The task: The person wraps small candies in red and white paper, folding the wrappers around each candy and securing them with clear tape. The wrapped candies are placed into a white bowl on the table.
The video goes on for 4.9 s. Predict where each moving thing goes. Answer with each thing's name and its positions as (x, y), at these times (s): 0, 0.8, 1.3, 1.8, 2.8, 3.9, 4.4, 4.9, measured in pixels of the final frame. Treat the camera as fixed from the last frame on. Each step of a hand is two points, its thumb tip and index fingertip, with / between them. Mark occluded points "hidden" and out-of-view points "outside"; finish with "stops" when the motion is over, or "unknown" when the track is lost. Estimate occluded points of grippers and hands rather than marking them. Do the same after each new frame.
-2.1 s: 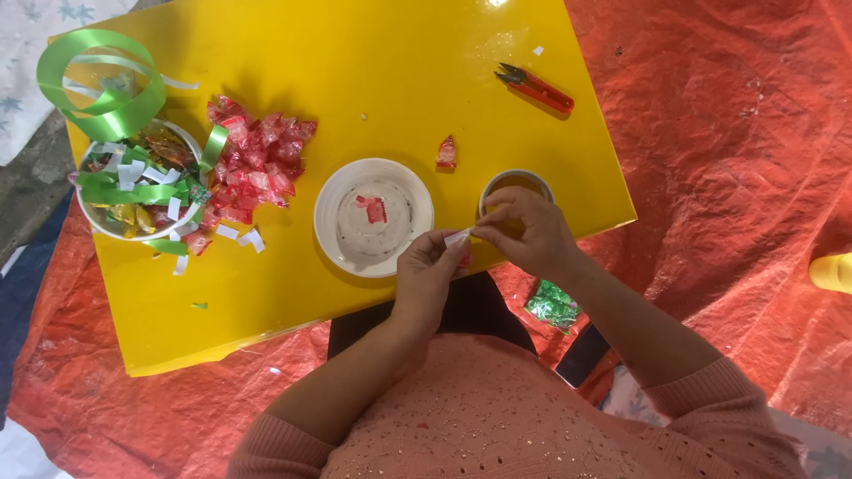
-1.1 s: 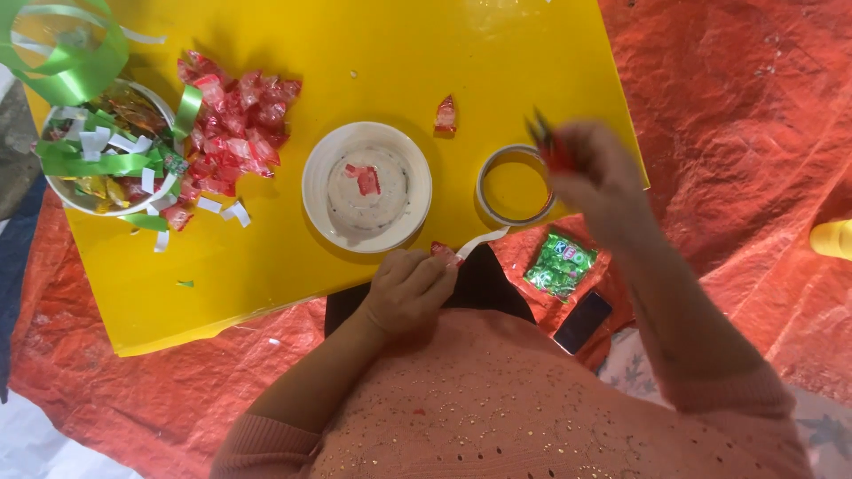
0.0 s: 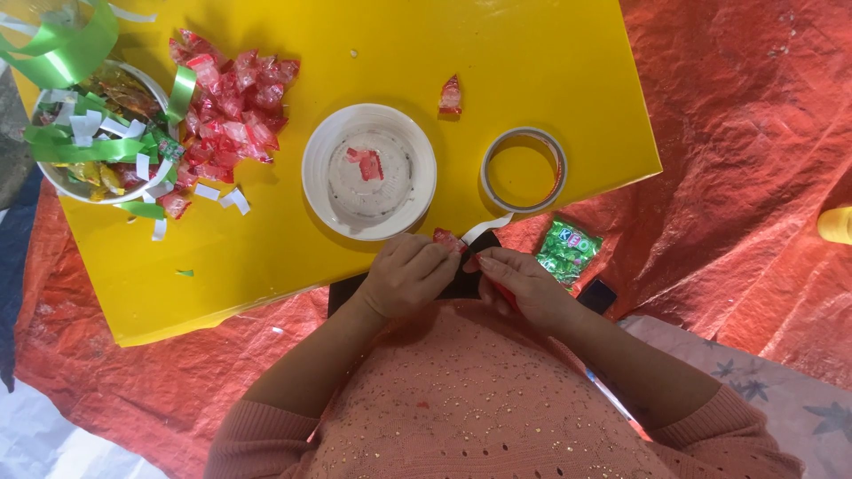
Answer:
red thread snips: (502, 290) (505, 289) (500, 285) (497, 286) (501, 286) (504, 125) (550, 130) (541, 145)
roll of tape: (523, 170) (523, 170) (523, 170) (523, 170) (523, 170) (474, 121) (493, 108) (478, 125)
red wrapped candy: (449, 241) (450, 240) (449, 242) (447, 242) (446, 243) (363, 261) (368, 273) (392, 293)
small white tape strip: hidden hidden hidden hidden hidden (355, 253) (361, 260) (392, 285)
left hand: (461, 257)/(457, 260) (464, 261)/(460, 260) (462, 263)/(459, 262) (462, 265)/(456, 264) (462, 263)/(457, 266) (361, 261)/(359, 243) (360, 262)/(365, 254) (388, 280)/(390, 280)
right hand: (484, 259)/(467, 270) (490, 256)/(476, 272) (489, 257)/(478, 276) (489, 257)/(486, 280) (492, 258)/(479, 273) (510, 146)/(524, 129) (490, 140)/(499, 127) (391, 287)/(383, 278)

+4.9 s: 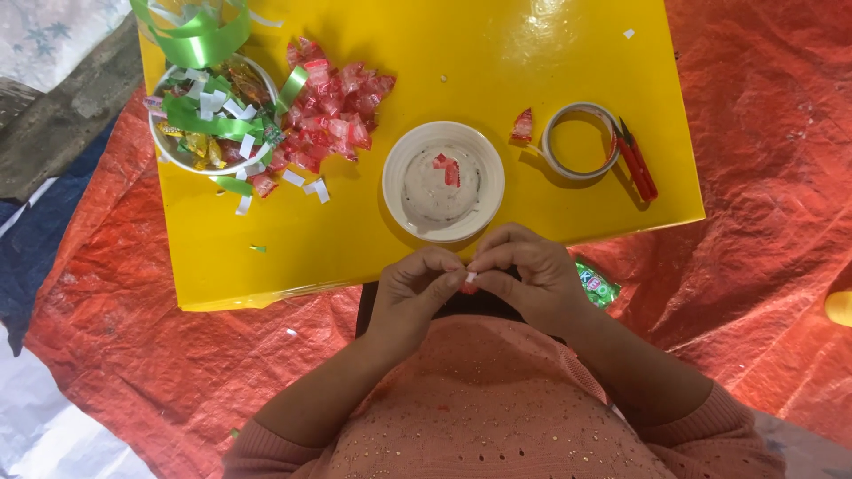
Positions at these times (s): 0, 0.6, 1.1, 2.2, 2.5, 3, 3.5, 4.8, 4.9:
red wrapped candy: (470, 283) (476, 289) (478, 306) (477, 276) (477, 274) (473, 280) (480, 301) (486, 291) (483, 281)
small white tape strip: (471, 277) (472, 279) (477, 300) hidden hidden hidden hidden hidden hidden
left hand: (467, 271)/(468, 273) (453, 270)/(472, 281) (480, 312)/(480, 296) (472, 281)/(477, 271) (474, 278)/(479, 272) (468, 274)/(476, 274) (482, 291)/(486, 284) (485, 282)/(494, 267) (484, 286)/(489, 270)
right hand: (471, 278)/(465, 269) (481, 272)/(474, 283) (483, 287)/(481, 297) (479, 290)/(481, 264) (481, 290)/(480, 267) (478, 290)/(472, 270) (488, 282)/(474, 275) (490, 259)/(483, 282) (496, 254)/(488, 275)

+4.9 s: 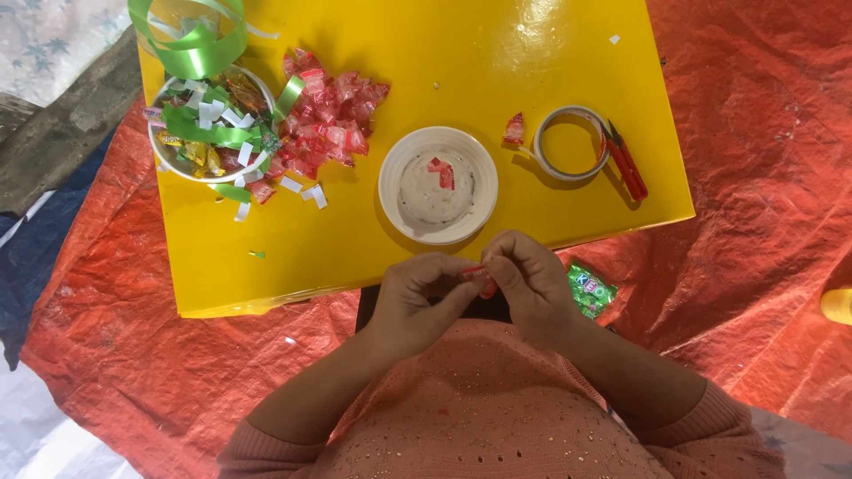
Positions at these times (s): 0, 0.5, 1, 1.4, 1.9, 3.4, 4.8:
red wrapped candy: (482, 281) (475, 291) (475, 293) (474, 294) (482, 270) (378, 183) (426, 166)
left hand: (483, 285)/(487, 270) (481, 280)/(483, 284) (478, 278)/(480, 284) (478, 281)/(480, 284) (473, 273)/(476, 257) (384, 183)/(385, 165) (422, 169)/(425, 160)
right hand: (494, 253)/(486, 275) (484, 280)/(470, 278) (487, 281)/(473, 275) (489, 278)/(475, 276) (491, 255)/(474, 252) (540, 204)/(539, 198) (438, 189)/(438, 156)

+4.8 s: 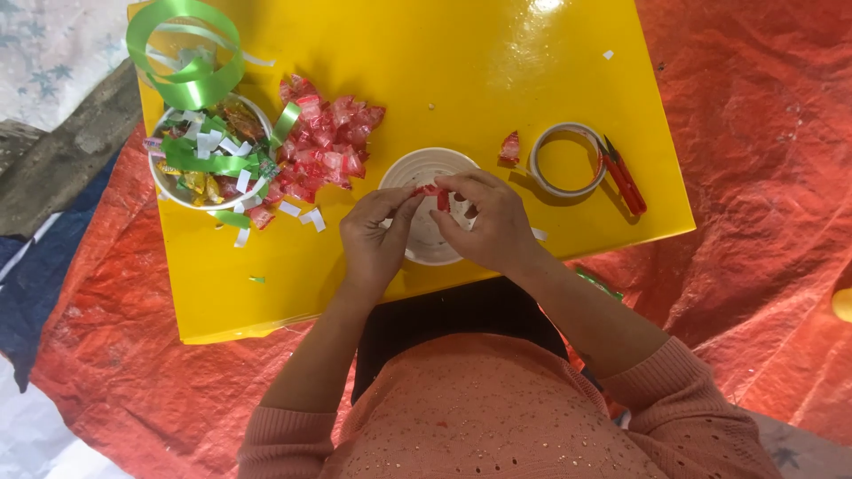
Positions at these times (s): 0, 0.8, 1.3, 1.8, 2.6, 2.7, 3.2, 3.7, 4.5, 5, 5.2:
red wrapped candy: (421, 192) (421, 191) (422, 193) (410, 192) (423, 193) (423, 192) (420, 196) (417, 202) (425, 188) (437, 163) (437, 177)
left hand: (417, 194)/(419, 185) (416, 196)/(413, 192) (416, 199)/(413, 197) (401, 199)/(404, 197) (425, 205)/(423, 201) (424, 206)/(422, 202) (406, 198)/(411, 200) (439, 220)/(407, 186) (453, 231)/(418, 176) (444, 232)/(411, 172) (451, 239)/(418, 188)
right hand: (433, 213)/(433, 181) (435, 199)/(432, 179) (434, 195)/(432, 181) (432, 186)/(427, 180) (436, 180)/(432, 181) (435, 180)/(432, 180) (437, 181)/(433, 183) (432, 208)/(418, 196) (428, 186)/(421, 185) (444, 149)/(439, 155) (447, 165)/(440, 165)

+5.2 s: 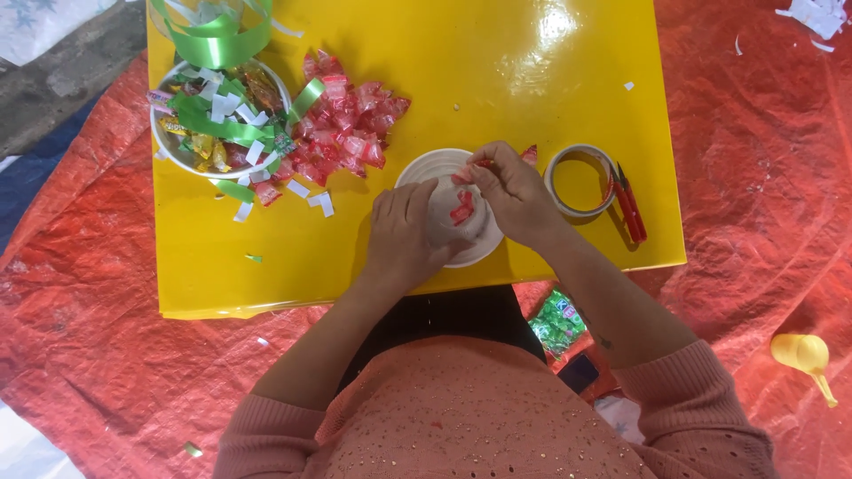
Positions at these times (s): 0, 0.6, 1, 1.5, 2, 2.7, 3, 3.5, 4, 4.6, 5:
red wrapped candy: (462, 177) (464, 172) (480, 208) (468, 174) (474, 167) (462, 180) (455, 188) (452, 187) (452, 188) (451, 186) (456, 182)
white plastic bowl: (450, 208) (440, 205) (444, 205) (437, 206) (432, 206) (432, 203) (433, 206) (439, 212) stops
red and white wrapped candy: (462, 208) (451, 206) (440, 199) (437, 194) (436, 191) (437, 190) (435, 187) (430, 175) stops
left hand: (460, 240)/(435, 185) (454, 238)/(425, 193) (419, 236)/(431, 175) (455, 212)/(428, 189) (445, 212)/(435, 185) (447, 205)/(433, 184) (445, 203)/(435, 187) (446, 198)/(431, 184) stops
right hand: (476, 166)/(465, 165) (474, 165)/(468, 164) (493, 202)/(483, 204) (464, 181)/(460, 167) (468, 173)/(469, 157) (461, 188)/(460, 173) (457, 197)/(457, 183) (456, 203)/(449, 193) (457, 206)/(449, 194) (456, 199)/(451, 193) (461, 183)/(460, 181)

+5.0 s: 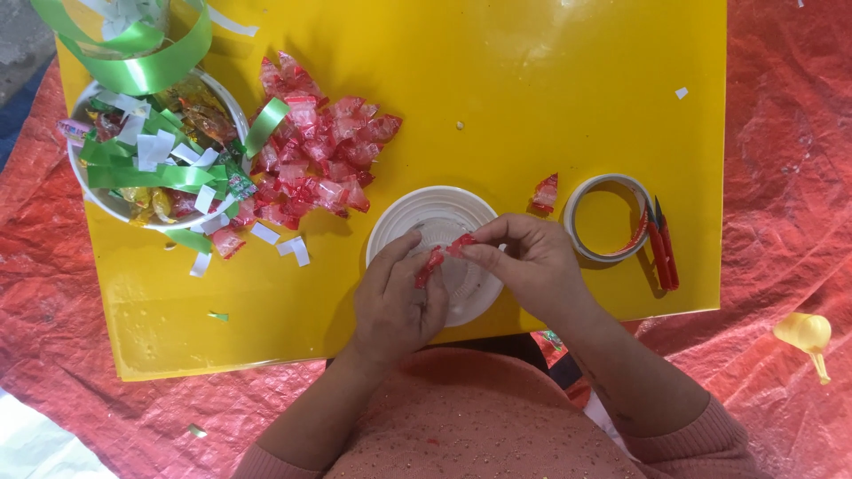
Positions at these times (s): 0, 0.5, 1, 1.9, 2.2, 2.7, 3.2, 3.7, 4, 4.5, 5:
red wrapped candy: (459, 245) (481, 230) (465, 251) (452, 258) (453, 258) (451, 255) (449, 260) (448, 267) (453, 272) (463, 276) (463, 271)
red and white wrapped candy: (429, 267) (432, 267) (432, 267) (430, 269) (429, 268) (429, 268) (430, 271) (432, 280) (434, 280) (438, 281) (444, 287)
left hand: (441, 268)/(430, 251) (448, 271)/(435, 254) (450, 270)/(434, 253) (450, 270)/(435, 254) (450, 270)/(435, 254) (449, 268)/(436, 253) (451, 272)/(436, 252) (428, 290)/(439, 256) (432, 291)/(440, 261) (434, 292)/(444, 253) (443, 300)/(454, 265)
right hand: (466, 248)/(464, 242) (501, 228)/(493, 228) (469, 256)/(469, 252) (458, 266)/(466, 269) (458, 265)/(464, 266) (464, 264)/(467, 264) (459, 271)/(461, 269) (468, 274)/(465, 272) (466, 284)/(468, 278) (473, 296)/(471, 276) (467, 284)/(466, 269)

